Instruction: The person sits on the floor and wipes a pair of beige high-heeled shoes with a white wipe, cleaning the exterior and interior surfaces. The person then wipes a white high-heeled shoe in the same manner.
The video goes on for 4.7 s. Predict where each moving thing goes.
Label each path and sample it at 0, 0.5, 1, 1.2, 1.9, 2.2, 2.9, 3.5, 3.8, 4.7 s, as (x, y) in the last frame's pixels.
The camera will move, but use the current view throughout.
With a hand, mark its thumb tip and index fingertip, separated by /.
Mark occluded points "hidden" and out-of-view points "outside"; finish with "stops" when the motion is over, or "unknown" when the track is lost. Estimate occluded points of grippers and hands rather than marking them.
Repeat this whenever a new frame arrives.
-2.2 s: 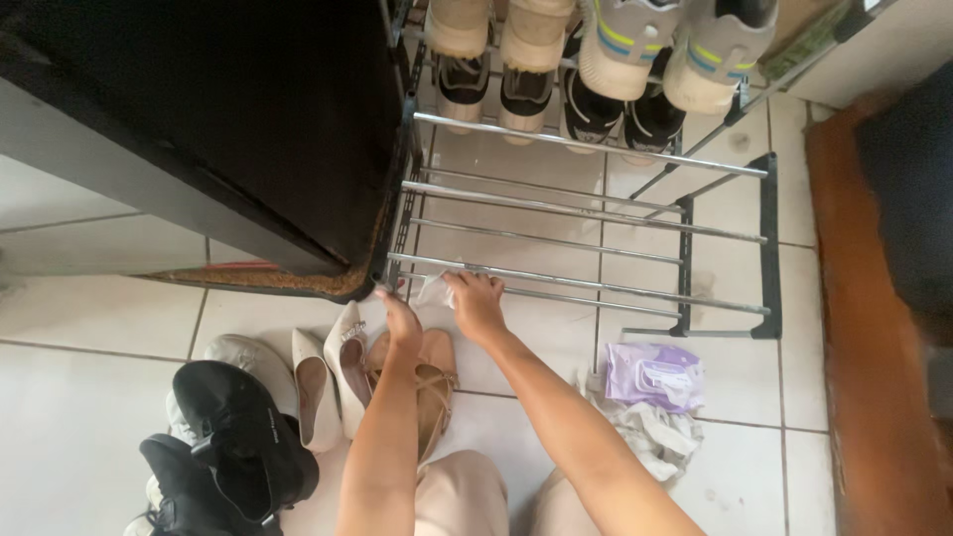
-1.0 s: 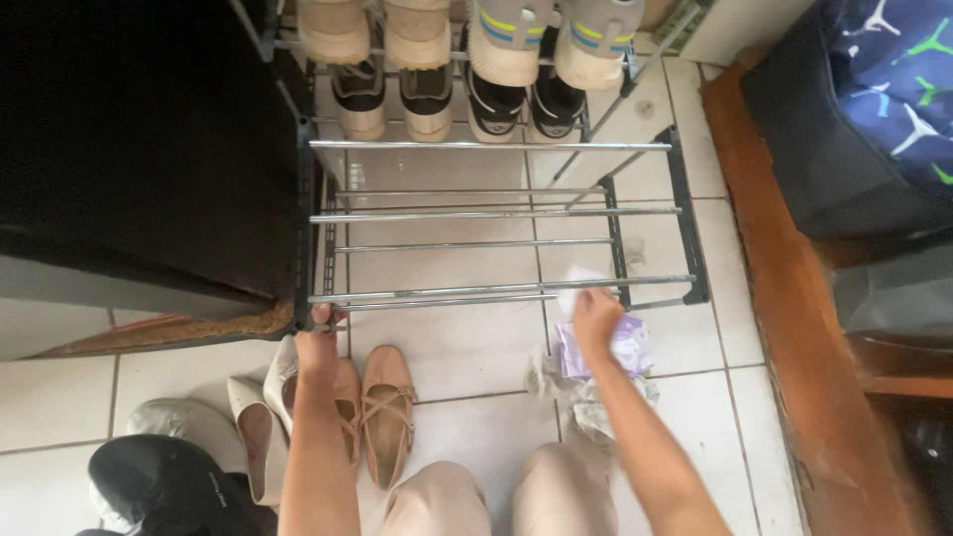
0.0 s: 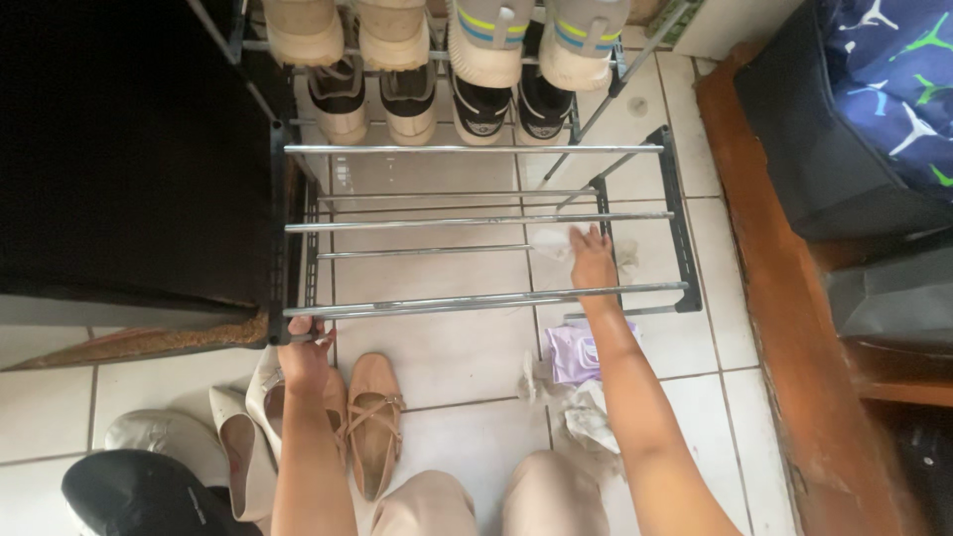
white wipe: (557, 243) (430, 199) (388, 198) (476, 197) (590, 181) (596, 209) (600, 250) (608, 274) (555, 329) hidden
left hand: (305, 317)/(307, 317) (392, 318)/(373, 289) (393, 256)/(357, 225) (390, 259)/(352, 227) (596, 280)/(584, 217) (585, 287)/(579, 222) (579, 263)/(578, 223) (580, 260)/(576, 220) (583, 259)/(575, 219) (314, 328)/(288, 304)
right hand: (582, 257)/(571, 230) (451, 213)/(444, 183) (410, 218)/(409, 203) (498, 216)/(500, 197) (596, 198)/(597, 179) (597, 230)/(609, 211) (577, 268)/(606, 255) (594, 303)/(602, 280) (572, 338)/(569, 322) (333, 329)/(305, 325)

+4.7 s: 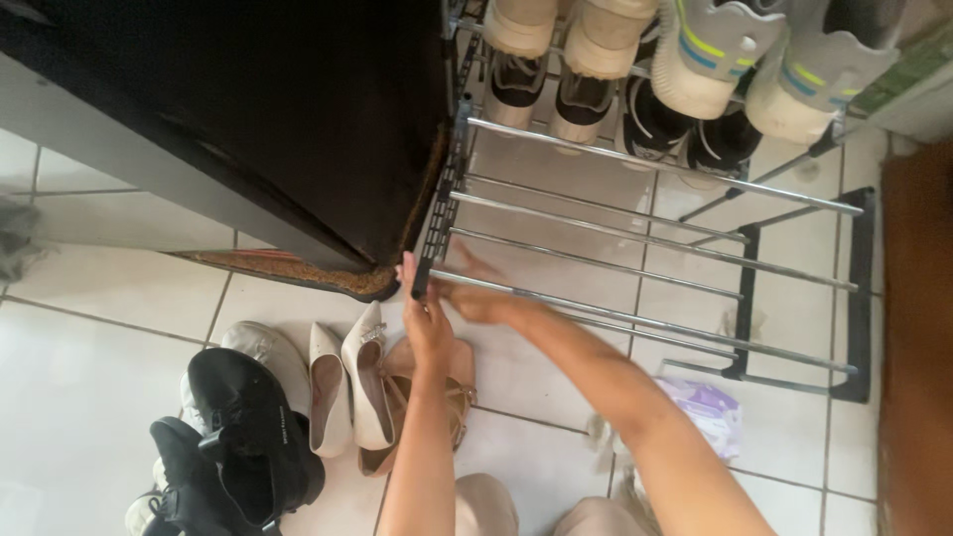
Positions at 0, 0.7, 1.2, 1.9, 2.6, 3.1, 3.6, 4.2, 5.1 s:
white wipe: hidden hidden hidden (488, 334) (515, 303) (685, 344) (771, 369) (730, 361) (679, 352)
small metal shoe rack: (643, 256) (658, 260) (654, 253) (643, 246) (636, 252) (636, 252) (665, 258) (622, 230) (578, 218)
left hand: (429, 285)/(414, 257) (440, 290)/(415, 257) (438, 294)/(440, 291) (431, 289)/(426, 281) (517, 344)/(486, 306) (533, 324)/(524, 289) (763, 384)/(769, 349) (797, 364)/(782, 342) (409, 300)/(363, 281)
right hand: (442, 292)/(418, 280) (441, 308)/(432, 285) (431, 300)/(427, 298) (481, 343)/(487, 318) (521, 320)/(516, 293) (675, 353)/(675, 330) (770, 370)/(770, 374) (663, 338)/(676, 339) (667, 348)/(679, 335)

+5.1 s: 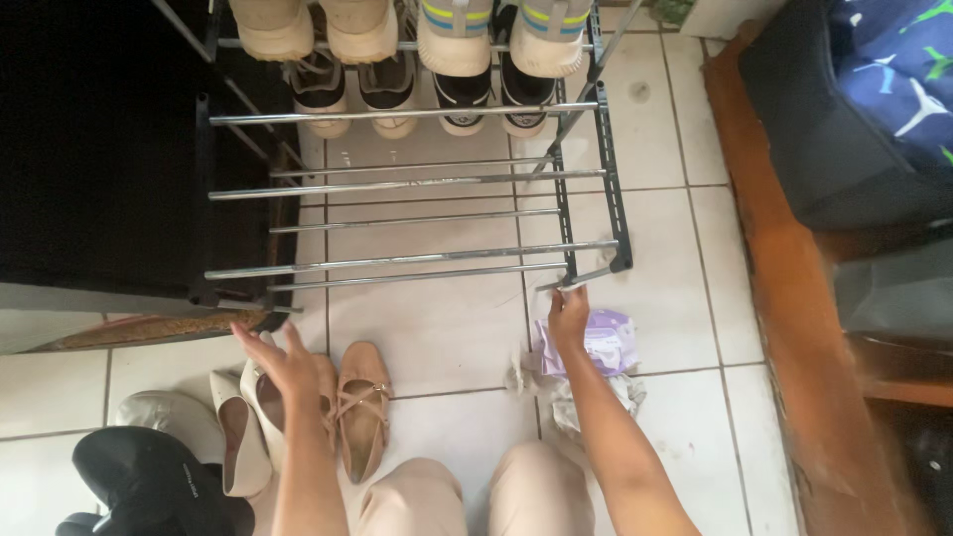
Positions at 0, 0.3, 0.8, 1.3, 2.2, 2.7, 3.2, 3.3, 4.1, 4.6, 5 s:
white wipe: (567, 292) (580, 279) (552, 312) (536, 366) (515, 377) (436, 383) (446, 369) (442, 357) (468, 470) outside (473, 512)
beige cross-strap shoe: (362, 408) (362, 408) (362, 408) (362, 408) (362, 408) (354, 408) (381, 395) (399, 407) outside outside outside
small metal shoe rack: (414, 198) (411, 198) (419, 218) stops
left hand: (290, 327)/(233, 324) (296, 315)/(248, 305) (382, 343)/(358, 315) (529, 385)/(521, 361) (496, 393)/(497, 379) (350, 396)/(353, 390) (352, 388)/(385, 367) (373, 391)/(410, 370) outside/(439, 488) outside/(433, 509) outside
right hand: (557, 291)/(562, 277) (571, 293)/(579, 260) (553, 313)/(570, 306) (547, 378)/(550, 365) (530, 377)/(531, 370) (453, 394)/(445, 381) (478, 380)/(469, 365) (458, 388)/(452, 364) (475, 534)/(449, 476) outside outside/(464, 511)

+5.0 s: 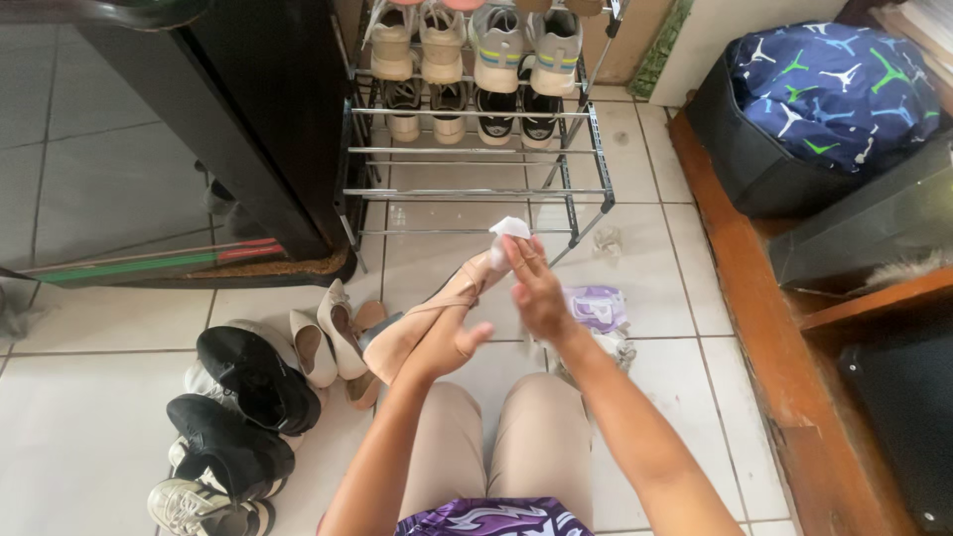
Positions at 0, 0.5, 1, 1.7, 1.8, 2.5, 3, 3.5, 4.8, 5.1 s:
white wipe: (508, 238) (490, 254) (510, 230) (490, 214) (488, 209) (505, 274) (544, 254) (496, 280) (497, 290) (474, 248)
beige cross-strap shoe: (432, 316) (457, 285) (474, 276) (470, 289) (474, 279) (471, 240) (515, 239) (461, 264) (463, 277) (485, 318)
left hand: (495, 331)/(486, 267) (420, 278)/(480, 254) (413, 280)/(477, 255) (456, 275)/(493, 256) (448, 272)/(491, 249) (407, 255)/(461, 224) (492, 279)/(511, 263) (439, 270)/(447, 258) (459, 275)/(442, 255) (484, 296)/(485, 283)
right hand: (515, 282)/(503, 245) (484, 320)/(477, 272) (513, 289)/(505, 245) (496, 268)/(490, 230) (509, 255)/(500, 220) (487, 338)/(502, 292) (514, 296)/(546, 274) (490, 317)/(494, 306) (522, 301)/(513, 279) (490, 271)/(477, 248)

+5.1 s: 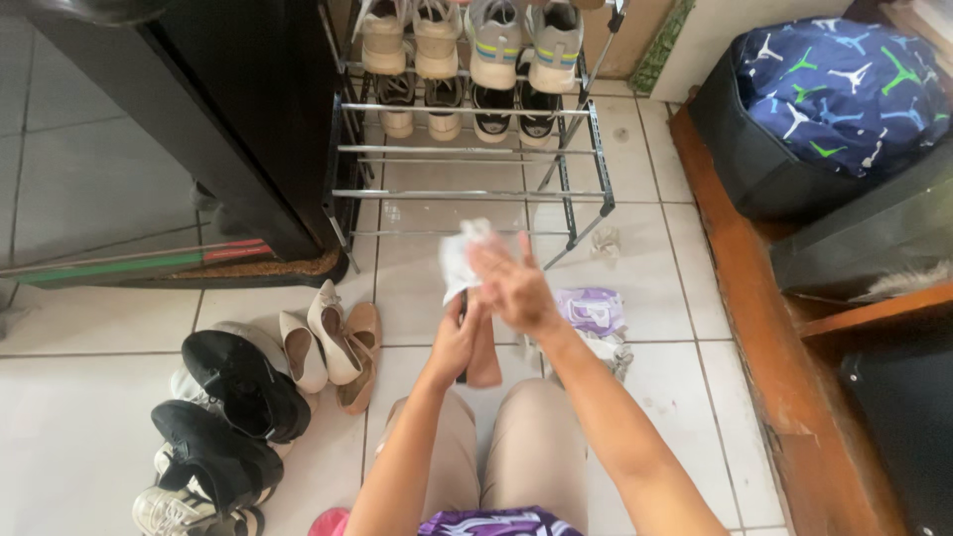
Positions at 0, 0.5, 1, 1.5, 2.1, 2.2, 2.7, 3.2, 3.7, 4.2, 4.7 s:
white wipe: (468, 256) (509, 244) (501, 249) (506, 228) (486, 291) (491, 294) (487, 289) (486, 321) (474, 285) (487, 296) (498, 306)
beige cross-strap shoe: (479, 328) (487, 338) (490, 337) (482, 311) (471, 276) (482, 277) (479, 282) (478, 280) (466, 259) (476, 261) (471, 253)
left hand: (478, 304)/(480, 290) (495, 329)/(487, 295) (474, 325)/(505, 317) (463, 309)/(497, 311) (455, 295)/(467, 278) (465, 300)/(480, 288) (452, 298)/(478, 295) (451, 290)/(468, 279) (442, 268)/(467, 268) (453, 260)/(472, 251) (456, 253)/(457, 236)
right hand: (484, 281)/(471, 256) (501, 276)/(483, 259) (524, 274)/(526, 251) (502, 275)/(495, 254) (473, 355)/(478, 315) (478, 326)/(472, 300) (473, 292)/(463, 286) (461, 330)/(454, 319) (469, 305)/(457, 297) (484, 338)/(479, 313) (506, 307)/(495, 303)

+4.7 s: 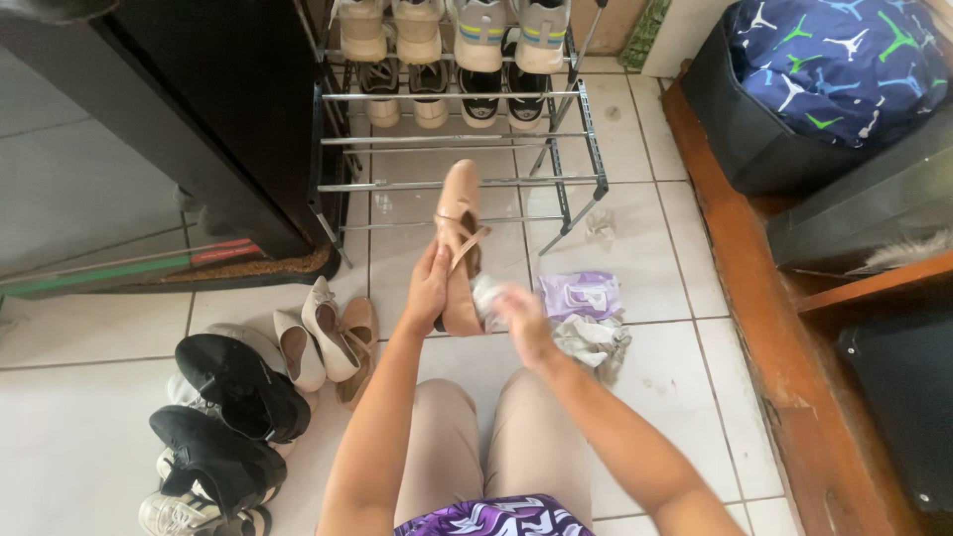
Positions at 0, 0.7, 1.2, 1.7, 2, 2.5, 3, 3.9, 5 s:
white wipe: (490, 299) (496, 290) (495, 287) (503, 284) (491, 296) (487, 220) (460, 271) (476, 252) (502, 235)
beige cross-strap shoe: (460, 246) (424, 257) (444, 271) (456, 284) (452, 280) (488, 334) (477, 351) (472, 327) (482, 325)
left hand: (445, 247)/(445, 229) (409, 268)/(415, 251) (428, 284)/(452, 267) (436, 291)/(467, 283) (431, 290)/(455, 278) (462, 316)/(490, 316) (466, 308)/(494, 318) (470, 313)/(468, 287) (452, 318)/(481, 312)
right hand: (498, 300)/(487, 296) (481, 334)/(487, 298) (494, 331)/(476, 295) (497, 317)/(495, 293) (508, 319)/(498, 307) (513, 261)/(504, 212) (497, 302)/(465, 276) (507, 288)/(501, 277) (518, 264)/(505, 255)

